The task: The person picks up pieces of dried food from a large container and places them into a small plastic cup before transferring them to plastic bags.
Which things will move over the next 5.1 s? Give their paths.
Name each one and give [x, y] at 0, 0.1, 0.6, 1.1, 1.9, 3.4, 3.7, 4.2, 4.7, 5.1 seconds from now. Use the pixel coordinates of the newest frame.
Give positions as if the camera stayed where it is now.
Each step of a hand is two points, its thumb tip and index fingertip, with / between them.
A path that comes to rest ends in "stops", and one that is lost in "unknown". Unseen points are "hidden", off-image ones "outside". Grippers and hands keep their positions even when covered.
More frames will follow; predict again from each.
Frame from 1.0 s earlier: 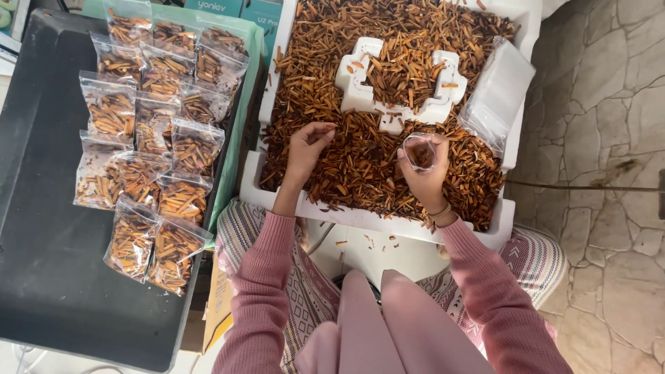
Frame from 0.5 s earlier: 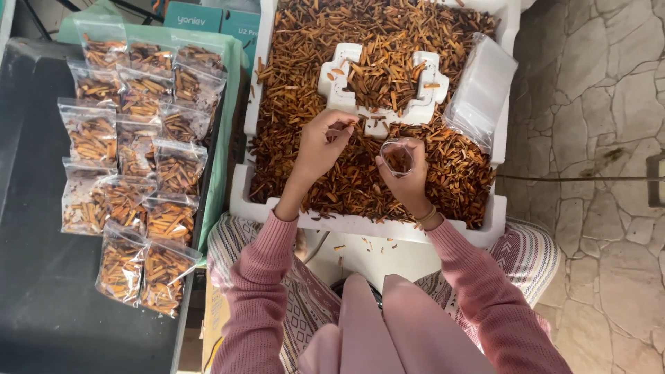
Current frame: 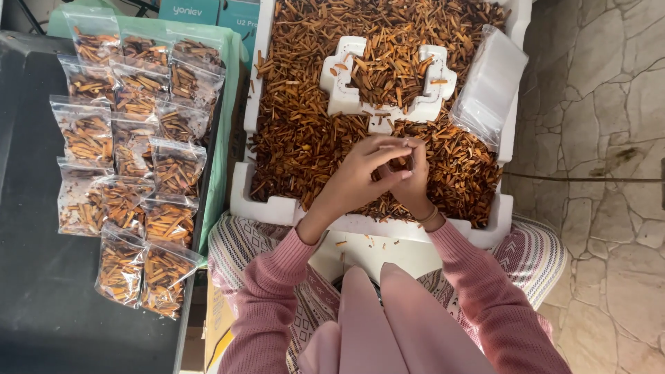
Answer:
pinch of brown dried food sticks: hidden hidden hidden [334, 131] [406, 159] hidden hidden hidden hidden hidden
pinch of brown dried food sticks: hidden hidden hidden hidden hidden [348, 122] [353, 125] [386, 144] hidden hidden
left hand: [406, 171]/[416, 149] [395, 160]/[403, 133] [339, 130]/[337, 121] [340, 131]/[337, 127] [402, 165]/[410, 151] [344, 125]/[351, 114] [350, 126]/[356, 114] [387, 150]/[396, 131] [356, 130]/[356, 117] [352, 131]/[351, 124]

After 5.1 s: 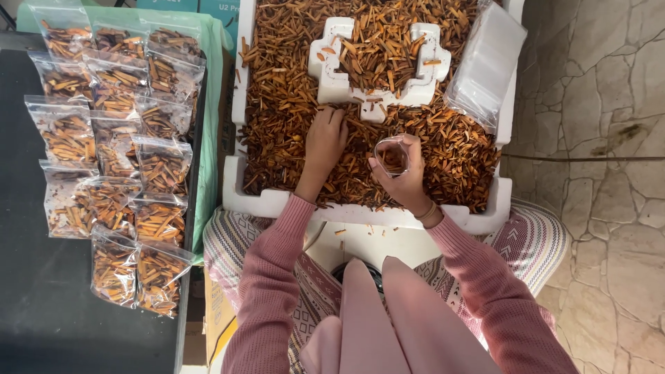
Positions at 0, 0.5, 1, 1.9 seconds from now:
left hand: [343, 122]/[342, 114] [334, 119]/[338, 117] [327, 115]/[335, 116] [325, 113]/[333, 115]

